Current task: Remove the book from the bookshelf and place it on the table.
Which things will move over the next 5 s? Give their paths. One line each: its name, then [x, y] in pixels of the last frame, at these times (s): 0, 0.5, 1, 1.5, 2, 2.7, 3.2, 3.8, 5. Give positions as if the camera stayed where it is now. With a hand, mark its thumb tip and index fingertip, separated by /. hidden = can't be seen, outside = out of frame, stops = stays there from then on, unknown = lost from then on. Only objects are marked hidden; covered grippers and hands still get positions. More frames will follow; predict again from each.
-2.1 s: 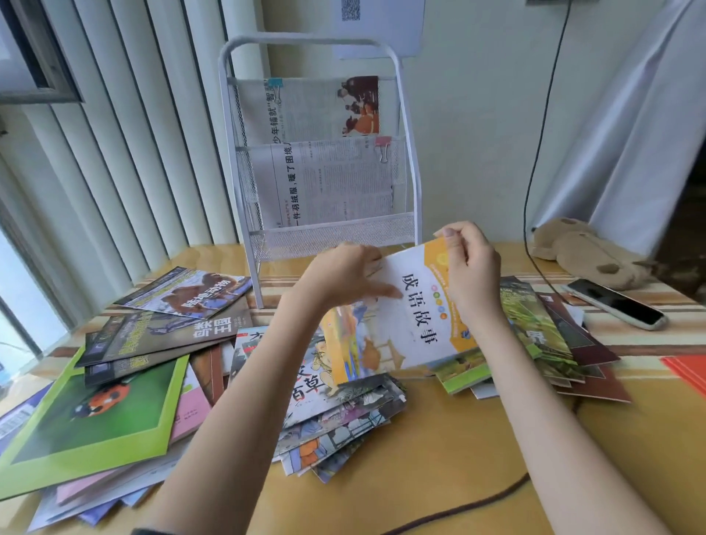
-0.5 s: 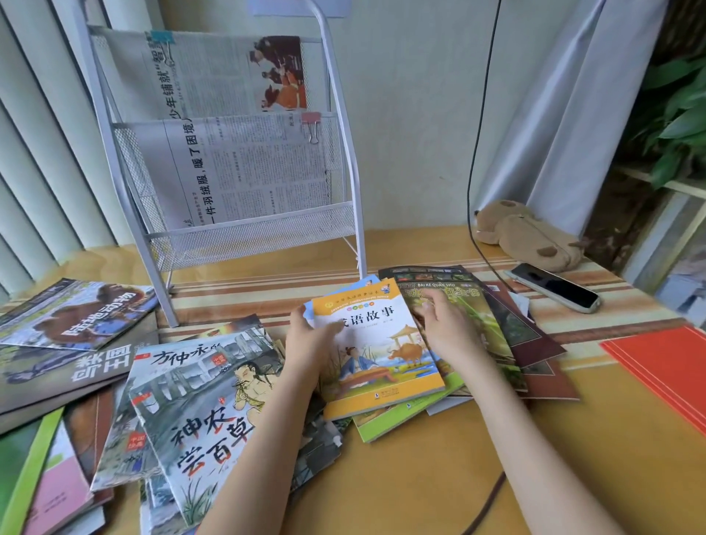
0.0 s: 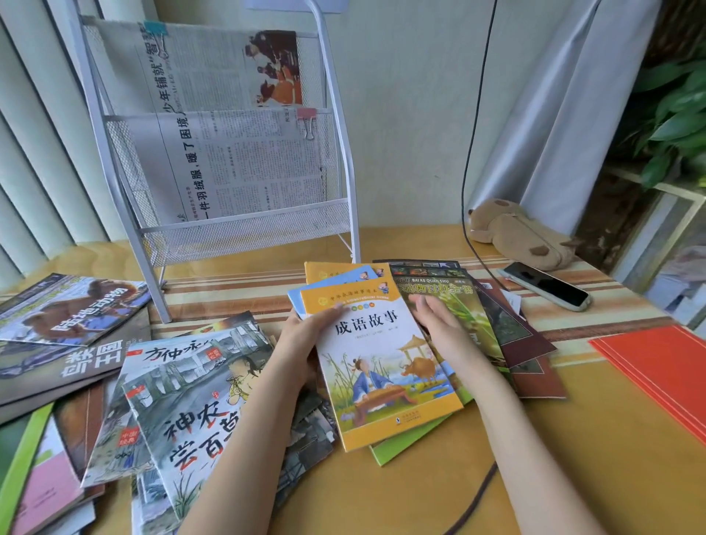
stack of storybooks with orange and white top cover: [381, 359] [335, 311] [348, 333] [355, 374] [359, 458] stops
magazines with green insect cover: [458, 314] [458, 314] [491, 334] [506, 341] [507, 338] [401, 352] [408, 359] [418, 372] [395, 431]
magazines with lion cover and dark red back: [518, 344] [518, 344] [518, 344] [518, 344] [518, 344] [520, 330] [472, 274] [447, 294] [414, 363]
left hand: [346, 309]/[338, 306] [288, 288]/[300, 291] [304, 294]/[314, 303] [330, 318]/[323, 323] [340, 296]/[340, 284] [375, 311]/[372, 315] [355, 305]/[334, 295] [428, 289]/[408, 273] [335, 311]/[326, 294]
right hand: [416, 297]/[404, 297] [405, 307]/[396, 307] [387, 358]/[392, 308] [426, 351]/[425, 340] [445, 328]/[428, 268] [442, 323]/[464, 297] [505, 292]/[505, 293] [455, 287]/[457, 270] [443, 343]/[451, 330]

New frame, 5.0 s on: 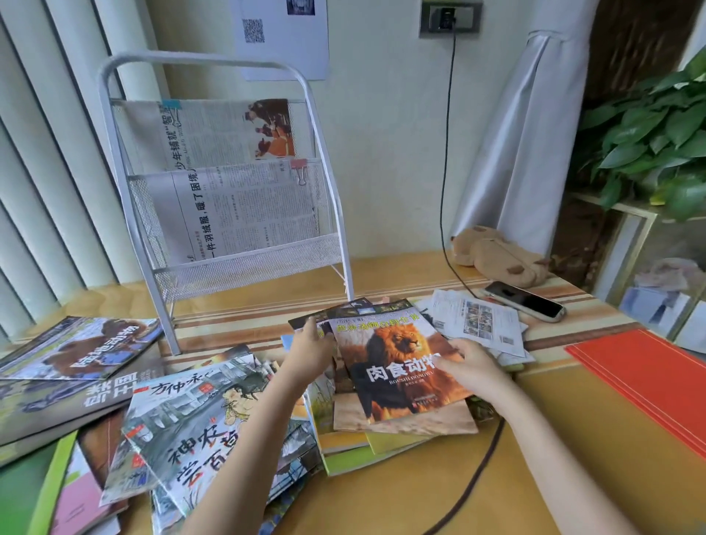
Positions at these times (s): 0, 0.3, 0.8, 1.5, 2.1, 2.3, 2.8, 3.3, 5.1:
magazines with green insect cover: [392, 441] [390, 441] [383, 440] [380, 442] [329, 427] [328, 430] [329, 432] [313, 443] outside
magazines with lion cover and dark red back: [397, 366] [398, 367] [396, 367] [404, 363] [352, 351] [352, 353] [350, 354] [320, 354] outside
loose white booklets with barcodes: [477, 323] [477, 323] [477, 323] [477, 323] [477, 323] [477, 323] [452, 318] [444, 341] hidden
left hand: [331, 332]/[322, 318] [321, 335]/[302, 317] [336, 324]/[322, 314] [363, 325]/[354, 340] [323, 349]/[316, 345] [323, 345]/[309, 343] [324, 346]/[308, 342] [296, 345]/[279, 336] outside
right hand: [430, 357]/[437, 344] [433, 364]/[439, 343] [436, 360]/[444, 345] [452, 352]/[458, 355] [446, 349]/[472, 322] [431, 352]/[461, 319] [440, 352]/[445, 326] [446, 362]/[441, 331] [87, 410]/[76, 364]

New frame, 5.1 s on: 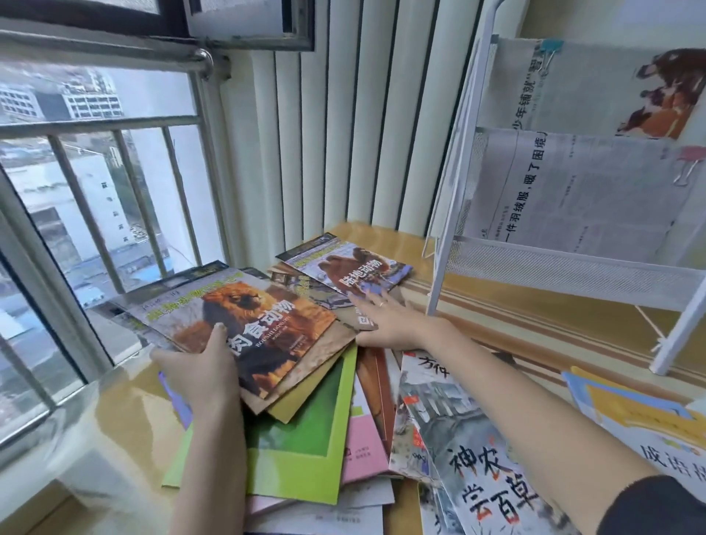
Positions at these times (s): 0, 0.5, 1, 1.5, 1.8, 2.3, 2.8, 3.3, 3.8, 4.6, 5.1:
magazines with green insect cover: [296, 399] [286, 391] [295, 391] [279, 401] [297, 363] [345, 347] [385, 333] hidden hidden hidden hidden
magazines with lion cover and dark red back: [243, 325] [226, 323] [230, 330] [255, 383] [278, 340] [322, 331] [360, 323] hidden hidden hidden hidden
magazines with brown bear cover: [347, 268] [352, 276] [335, 218] [250, 315] [259, 300] [371, 269] [420, 364] [420, 364] [420, 364] hidden hidden
green ladybug book: [292, 430] [292, 430] [292, 430] [292, 430] [292, 430] [292, 430] [272, 456] [281, 513] [311, 420] [402, 273] [463, 355]
pink idiom book: [364, 441] [364, 441] [364, 441] [364, 441] [364, 441] [364, 441] [364, 441] [364, 441] [364, 441] [364, 441] [311, 422]
left hand: [218, 321]/[197, 334] [199, 328]/[168, 337] [209, 330]/[176, 348] [188, 298]/[231, 313] [258, 287]/[236, 283] [349, 277]/[316, 285] [275, 338]/[235, 328] [267, 379]/[236, 336] [249, 252]/[226, 233] [362, 306]/[384, 307] [287, 342]/[259, 335]
right hand: [352, 339]/[350, 292] [389, 299]/[379, 288] [356, 240]/[377, 242] [264, 356]/[276, 344] [297, 338]/[298, 305] [373, 311]/[369, 292] [321, 365]/[345, 323] [321, 418]/[360, 323] [352, 361]/[379, 317] [391, 357]/[388, 337] [354, 381]/[358, 351]

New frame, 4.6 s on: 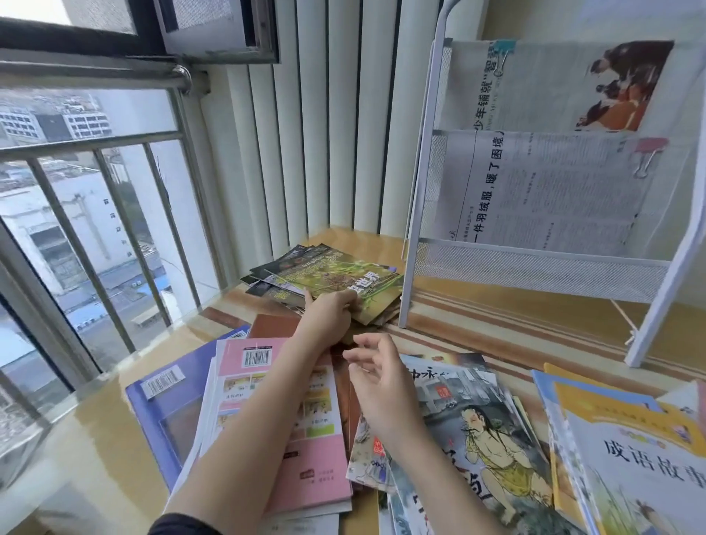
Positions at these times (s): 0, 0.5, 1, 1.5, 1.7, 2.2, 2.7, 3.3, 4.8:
green ladybug book: [336, 281] [371, 363] [371, 363] [371, 363] [371, 363] [371, 363] [371, 363] [371, 363] hidden
pink idiom book: [292, 419] [280, 408] [292, 349] [522, 355] [547, 397] [642, 478] [666, 488] stops
brown book with tiger picture: [276, 327] [276, 327] [276, 327] [276, 327] [276, 327] [276, 327] [292, 392] [271, 335] [337, 292]
bunch of white-backed myth booklets: [309, 518] [309, 518] [309, 518] [309, 518] [309, 518] [309, 518] [309, 518] [309, 518] [274, 425]
left hand: [334, 313]/[356, 312] [257, 353]/[231, 347] [260, 303]/[235, 258] [488, 405]/[528, 409] [527, 451]/[563, 477] [602, 473]/[575, 395] [291, 367]/[290, 344] [217, 364]/[223, 349] [224, 353]/[220, 346]
right hand: [356, 363]/[352, 343] [317, 390]/[324, 358] [333, 372]/[350, 327] [553, 326]/[500, 349] [605, 425]/[579, 386] outside [315, 463]/[328, 387] [300, 334]/[308, 324] [281, 432]/[301, 361]

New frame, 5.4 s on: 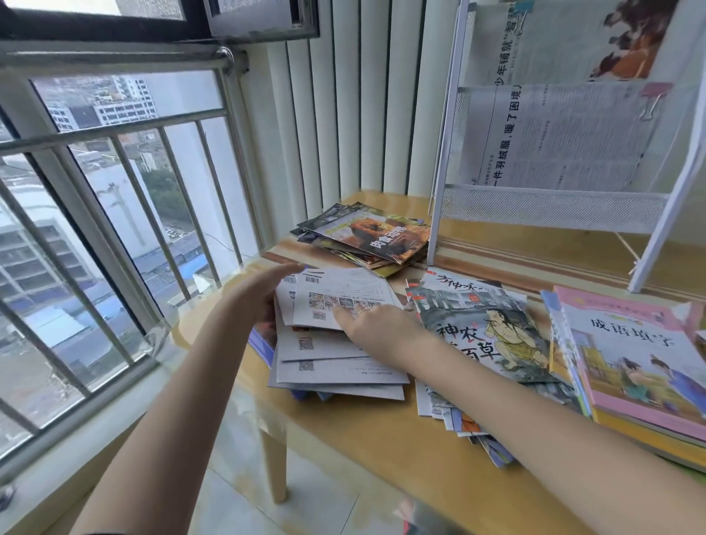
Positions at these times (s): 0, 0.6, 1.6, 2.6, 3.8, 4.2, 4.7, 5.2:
bunch of white-backed myth booklets: [336, 331] [331, 333] [477, 214] [608, 299] [478, 336] [495, 331] stops
dark blue sea animal book: [260, 344] [260, 344] [260, 344] [260, 344] [260, 344] [297, 321] [301, 319] [305, 229]
left hand: [310, 269]/[303, 289] [293, 300]/[288, 296] [374, 207]/[374, 223] [552, 282]/[542, 287] [462, 299]/[444, 311] [379, 303]/[333, 275] [366, 338]/[338, 317] [272, 151]/[252, 164]
right hand: [366, 314]/[328, 293] [322, 414]/[328, 310] [489, 213]/[488, 219] [624, 289]/[632, 285] [464, 323]/[473, 314] [424, 310]/[426, 296] [399, 314]/[399, 307] [351, 276]/[379, 262]

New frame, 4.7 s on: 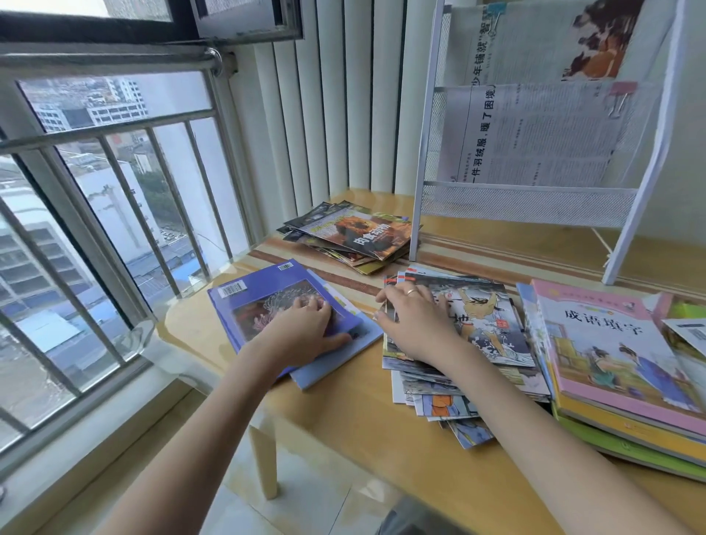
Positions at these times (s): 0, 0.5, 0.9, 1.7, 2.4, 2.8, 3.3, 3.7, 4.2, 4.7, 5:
dark blue sea animal book: [278, 311] [272, 222] [299, 226] [357, 221] [384, 228] stops
light blue idiom book: [336, 353] [336, 353] [336, 353] [336, 353] [306, 334] [328, 225] [531, 247] [546, 277] [614, 337] [598, 340] [598, 340]
loose white booklets with barcodes: [689, 336] [689, 336] [689, 336] [689, 336] [689, 336] [689, 336] [689, 336] [689, 336] [689, 336] outside outside
left hand: [346, 331]/[321, 311] [246, 148]/[229, 162] [216, 162]/[204, 191] [325, 233]/[302, 222] [295, 259]/[278, 270] [366, 164]/[334, 177] [469, 295]/[467, 286] [565, 359]/[573, 321] [600, 332]/[548, 284] [677, 346]/[686, 323] [670, 355]/[651, 350]
right hand: [377, 306]/[379, 300] [329, 270]/[358, 257] [360, 249]/[357, 247] [362, 254]/[378, 236] [330, 306]/[335, 282] [387, 231]/[353, 262] [582, 245]/[527, 244] [558, 279]/[551, 274] [652, 335]/[648, 323] [701, 351]/outside outside

